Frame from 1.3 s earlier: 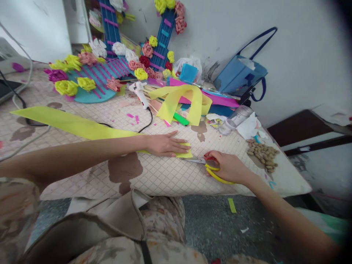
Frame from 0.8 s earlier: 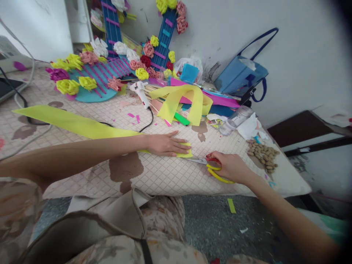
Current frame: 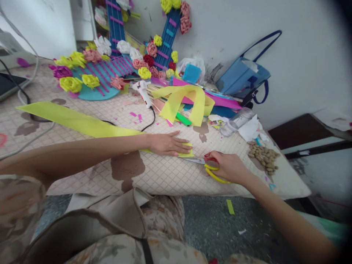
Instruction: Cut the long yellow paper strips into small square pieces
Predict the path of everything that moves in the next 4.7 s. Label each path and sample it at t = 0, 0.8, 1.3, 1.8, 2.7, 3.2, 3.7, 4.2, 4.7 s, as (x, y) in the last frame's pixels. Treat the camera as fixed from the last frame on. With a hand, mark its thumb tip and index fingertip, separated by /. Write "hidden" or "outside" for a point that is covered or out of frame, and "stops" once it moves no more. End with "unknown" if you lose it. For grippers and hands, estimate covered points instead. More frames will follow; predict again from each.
scissors with yellow and red handles: (206, 163) (201, 162) (203, 162) (198, 161) (195, 160) (196, 161) (191, 161) (190, 160) (186, 161)
right hand: (207, 169)/(210, 160) (201, 170)/(203, 158) (202, 171)/(205, 159) (198, 168)/(200, 157) (195, 168)/(198, 156) (196, 170)/(199, 157) (190, 169)/(195, 157) (190, 169)/(195, 157) (187, 168)/(192, 157)

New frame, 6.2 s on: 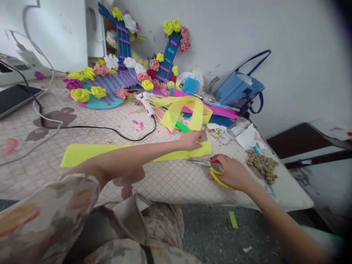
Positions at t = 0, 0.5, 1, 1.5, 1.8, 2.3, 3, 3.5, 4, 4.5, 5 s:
scissors with yellow and red handles: (211, 166) (207, 164) (205, 163) (207, 164) (205, 163) (205, 164) (201, 164) (202, 164) (198, 163) (199, 164) (194, 164)
long yellow paper strip: (137, 151) (138, 158) (140, 160) stops
left hand: (201, 146)/(200, 141) (179, 155)/(190, 153) (177, 162)/(190, 156) (177, 161)/(190, 155) (177, 161)/(190, 155) (177, 161)/(190, 156) (172, 156)/(185, 153) stops
right hand: (212, 172)/(214, 162) (208, 171)/(209, 160) (206, 171)/(207, 159) (208, 170)/(210, 160) (205, 171)/(206, 159) (205, 170)/(208, 160) (203, 170)/(203, 160) (204, 170)/(205, 160) (199, 171)/(200, 160) (199, 171)/(202, 161) (195, 171)/(199, 160)

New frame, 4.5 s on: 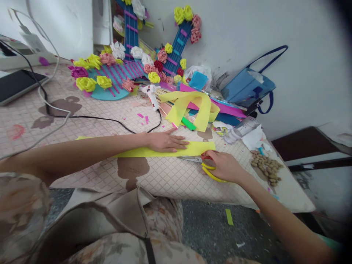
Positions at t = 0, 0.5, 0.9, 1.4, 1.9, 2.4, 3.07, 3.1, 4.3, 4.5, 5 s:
scissors with yellow and red handles: (203, 161) (198, 161) (199, 161) (195, 161) (195, 161) (196, 162) (193, 162) (193, 162) (189, 159) (190, 160) (194, 160)
long yellow paper strip: (145, 152) (145, 153) (146, 152) (146, 152) (146, 152) (146, 152) (147, 152) (147, 152) (149, 153) (148, 153) (156, 155)
left hand: (176, 152)/(190, 149) (177, 151)/(189, 150) (177, 152)/(189, 150) (177, 152)/(189, 150) (177, 152)/(190, 150) (177, 151)/(190, 149) (178, 152)/(190, 151) (178, 152)/(190, 151) (163, 150)/(176, 147) (163, 150)/(176, 147) (172, 152)/(183, 149)
right hand: (203, 169)/(206, 159) (199, 168)/(203, 158) (199, 169)/(202, 158) (196, 170)/(200, 158) (195, 169)/(199, 158) (196, 171)/(200, 160) (193, 169)/(197, 160) (193, 169)/(197, 160) (188, 168)/(192, 156) (190, 168)/(194, 158) (194, 169)/(197, 158)

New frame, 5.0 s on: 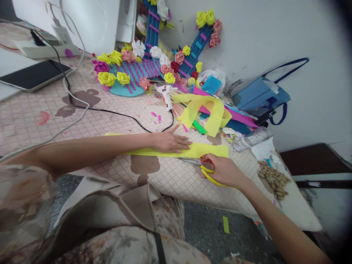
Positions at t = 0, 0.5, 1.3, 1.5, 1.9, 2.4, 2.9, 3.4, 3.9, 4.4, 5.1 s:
scissors with yellow and red handles: (202, 164) (203, 164) (200, 164) (199, 164) (196, 162) (197, 163) (197, 163) (194, 162) stops
long yellow paper strip: (165, 154) (167, 154) (167, 154) (167, 154) (167, 154) (170, 154) (172, 153) (173, 153) (174, 153) (176, 153) (175, 151)
left hand: (181, 153)/(192, 151) (182, 153)/(193, 151) (182, 153)/(193, 151) (182, 153)/(193, 150) (183, 153)/(193, 150) (185, 152)/(196, 150) (187, 152)/(198, 151) (188, 152)/(197, 151) (189, 152)/(198, 150) (190, 151)/(199, 151) (173, 147)/(185, 147)
right hand: (201, 173)/(204, 162) (201, 172)/(205, 163) (199, 172)/(203, 162) (199, 173)/(203, 162) (195, 171)/(199, 160) (197, 172)/(202, 160) (196, 171)/(202, 161) (194, 170)/(198, 159) (195, 170)/(200, 159) (191, 168)/(196, 158) (192, 170)/(197, 158)

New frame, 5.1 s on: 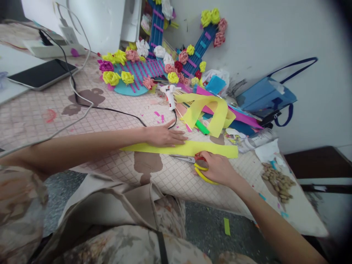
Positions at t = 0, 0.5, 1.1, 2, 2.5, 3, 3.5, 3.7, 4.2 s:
scissors with yellow and red handles: (196, 161) (192, 161) (191, 161) (188, 160) (188, 161) (183, 160) (182, 160) (179, 159) (178, 160)
right hand: (196, 170)/(200, 158) (192, 168)/(197, 157) (191, 167)/(195, 156) (188, 167)/(192, 156) (187, 169)/(193, 157) (183, 167)/(188, 156) (183, 168)/(187, 156) (179, 167)/(185, 155) (178, 169)/(185, 158)

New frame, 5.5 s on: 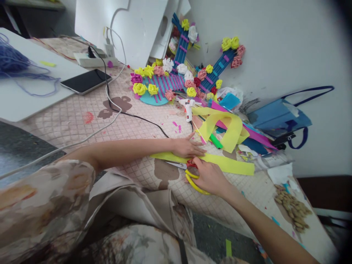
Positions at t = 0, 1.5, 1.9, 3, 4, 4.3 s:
scissors with yellow and red handles: (187, 168) (182, 166) (181, 166) (176, 164) (227, 157) (221, 157)
left hand: (197, 157)/(207, 158) (172, 150)/(183, 152) (172, 151)/(182, 152) (172, 151)/(183, 153) (182, 151)/(184, 146) (180, 153)/(179, 149)
right hand: (187, 177)/(193, 166) (181, 175)/(187, 163) (180, 174)/(186, 162) (176, 172)/(183, 161) (225, 161)/(226, 155) (223, 160)/(222, 153)

